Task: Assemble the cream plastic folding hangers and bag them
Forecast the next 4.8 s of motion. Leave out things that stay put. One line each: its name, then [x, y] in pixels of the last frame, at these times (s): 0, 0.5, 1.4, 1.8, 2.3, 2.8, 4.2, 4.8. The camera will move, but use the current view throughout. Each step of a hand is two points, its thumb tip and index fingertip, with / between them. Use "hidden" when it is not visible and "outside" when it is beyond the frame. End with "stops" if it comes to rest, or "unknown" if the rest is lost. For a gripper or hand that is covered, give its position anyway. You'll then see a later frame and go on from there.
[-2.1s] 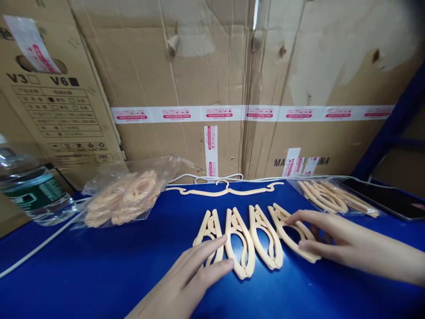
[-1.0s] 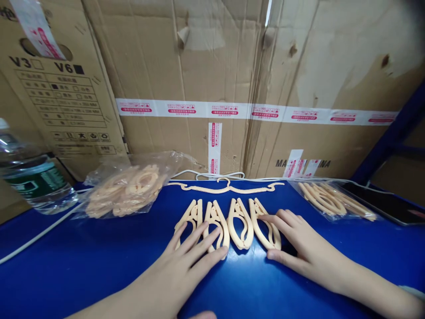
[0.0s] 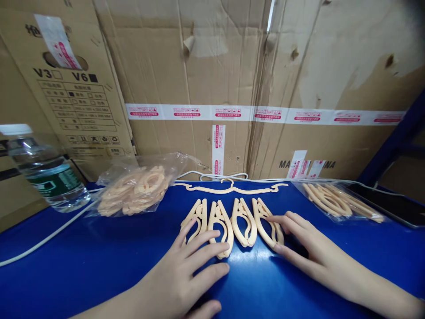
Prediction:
cream plastic folding hanger: [232, 189] [232, 189] [232, 189] [232, 189] [239, 189] [255, 174] [233, 201] [235, 213]
left hand: [208, 293]/[231, 273] [208, 288]/[229, 269] [203, 266]/[222, 257] [202, 265]/[221, 259] [199, 266]/[219, 262] [186, 220]/[186, 208] [198, 225]/[200, 208] [198, 227]/[200, 214]
right hand: [278, 244]/[266, 220] [279, 240]/[268, 222] [287, 206]/[278, 201] [268, 191]/[260, 189] [272, 194]/[275, 198] [296, 199]/[291, 193] [309, 226]/[279, 211] [291, 213]/[279, 204]

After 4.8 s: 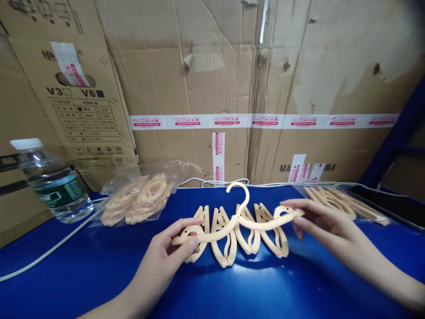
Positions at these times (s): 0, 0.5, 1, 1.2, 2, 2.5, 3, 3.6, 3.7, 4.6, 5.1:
cream plastic folding hanger: [198, 232] [198, 232] [198, 232] [198, 232] [198, 232] [198, 232] [198, 232] [198, 231] [197, 231] [201, 199] [200, 200]
cream plastic folding hanger: [224, 238] [224, 238] [224, 238] [224, 238] [224, 238] [224, 238] [224, 238] [224, 235] [224, 235] [218, 204] [218, 204]
cream plastic folding hanger: [248, 230] [248, 230] [248, 230] [248, 230] [248, 230] [248, 230] [248, 230] [247, 230] [247, 229] [237, 201] [236, 200]
cream plastic folding hanger: [272, 231] [272, 231] [272, 231] [272, 231] [272, 231] [272, 231] [272, 231] [272, 230] [272, 229] [257, 203] [256, 202]
cream plastic folding hanger: [237, 219] [245, 273] [239, 274] [241, 267] [249, 277] [271, 257] [300, 228] [297, 228] [299, 228] [280, 205] [278, 203]
left hand: [201, 234]/[202, 221] [214, 256]/[213, 235] [213, 265]/[218, 255] [214, 291]/[226, 251] [220, 316]/[231, 248] [222, 313]/[234, 249] [211, 278]/[230, 251] [232, 308]/[238, 250] [242, 317]/[240, 252] [216, 242]/[229, 218] [174, 209]/[178, 195]
right hand: [293, 217]/[281, 209] [278, 241]/[283, 235] [274, 291]/[252, 258] [275, 284]/[254, 253] [281, 288]/[255, 266] [287, 241]/[268, 232] [293, 221]/[287, 218] [277, 287]/[257, 232] [272, 300]/[250, 240] [246, 253]/[236, 217] [260, 288]/[240, 249]

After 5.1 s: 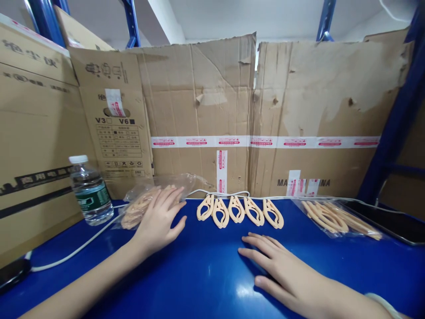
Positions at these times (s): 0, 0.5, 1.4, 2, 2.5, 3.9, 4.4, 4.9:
cream plastic folding hanger: [273, 213] [273, 213] [273, 213] [273, 213] [273, 213] hidden hidden outside
clear plastic bag: [163, 191] [174, 195] [231, 264] [232, 274] [235, 276] [246, 299] [254, 301] [248, 293]
left hand: [184, 215]/[187, 204] [187, 223]/[197, 202] [216, 261]/[211, 259] [221, 279]/[228, 286] [219, 292]/[232, 284] [227, 309]/[241, 305] [234, 312]/[247, 305] outside/[249, 308]
right hand: [253, 281]/[238, 252] [255, 278]/[241, 253] [255, 253]/[246, 237] [253, 276]/[241, 272] [255, 285]/[240, 281] unknown

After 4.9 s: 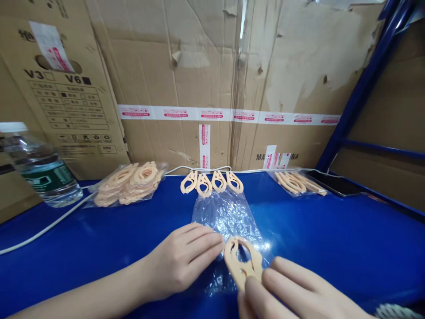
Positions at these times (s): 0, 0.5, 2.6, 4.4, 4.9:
cream plastic folding hanger: [218, 182] [218, 182] [218, 182] [246, 180] hidden
cream plastic folding hanger: [234, 183] [234, 183] [222, 250] [202, 217] [202, 217]
cream plastic folding hanger: [244, 264] [239, 221] [236, 222] stops
left hand: [215, 257]/[228, 249] [218, 254]/[229, 249] [207, 260]/[222, 248] [213, 254]/[225, 250] [209, 255]/[220, 244]
right hand: [248, 282]/[236, 283] [239, 259]/[240, 262] [228, 280]/[228, 294] [266, 186]/[258, 183] unknown

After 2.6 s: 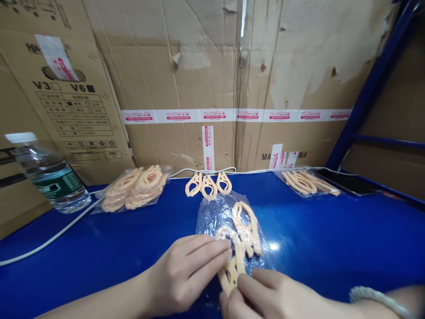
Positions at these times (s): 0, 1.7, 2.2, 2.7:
cream plastic folding hanger: [224, 183] [253, 182] hidden hidden
cream plastic folding hanger: [230, 259] [208, 225] stops
clear plastic bag: [232, 244] [239, 252] [238, 250] [231, 247]
left hand: [215, 271]/[230, 257] [221, 264]/[233, 259] [217, 265]/[228, 253] [208, 263]/[228, 253]
right hand: [238, 292]/[239, 308] [274, 189]/[265, 185] unknown

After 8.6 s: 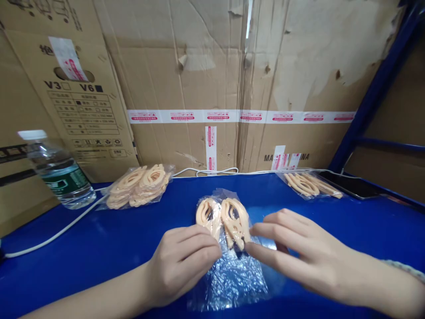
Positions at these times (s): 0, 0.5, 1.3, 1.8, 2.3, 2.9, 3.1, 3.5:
cream plastic folding hanger: [208, 218] [208, 218] [212, 223] [210, 222] [208, 221] [211, 215] [215, 212] [218, 208]
cream plastic folding hanger: [235, 222] [235, 222] [238, 223] [237, 222] [236, 219] [237, 215] [238, 213] [240, 207]
clear plastic bag: [229, 251] [231, 233] [226, 225] [224, 224] [221, 222] [222, 216] [224, 212] [227, 206]
left hand: [214, 256]/[226, 256] [214, 262]/[221, 268] [210, 238]/[208, 239] [208, 230]/[207, 228] [201, 226]/[191, 222] [217, 230]/[203, 227] [221, 227]/[204, 218] [226, 217]/[209, 213]
right hand: [272, 258]/[246, 251] [274, 256]/[275, 265] [247, 225]/[255, 224] [246, 227]/[244, 211] [243, 226]/[245, 202] [242, 224]/[242, 205] [243, 224]/[243, 202] [243, 209]/[243, 190]

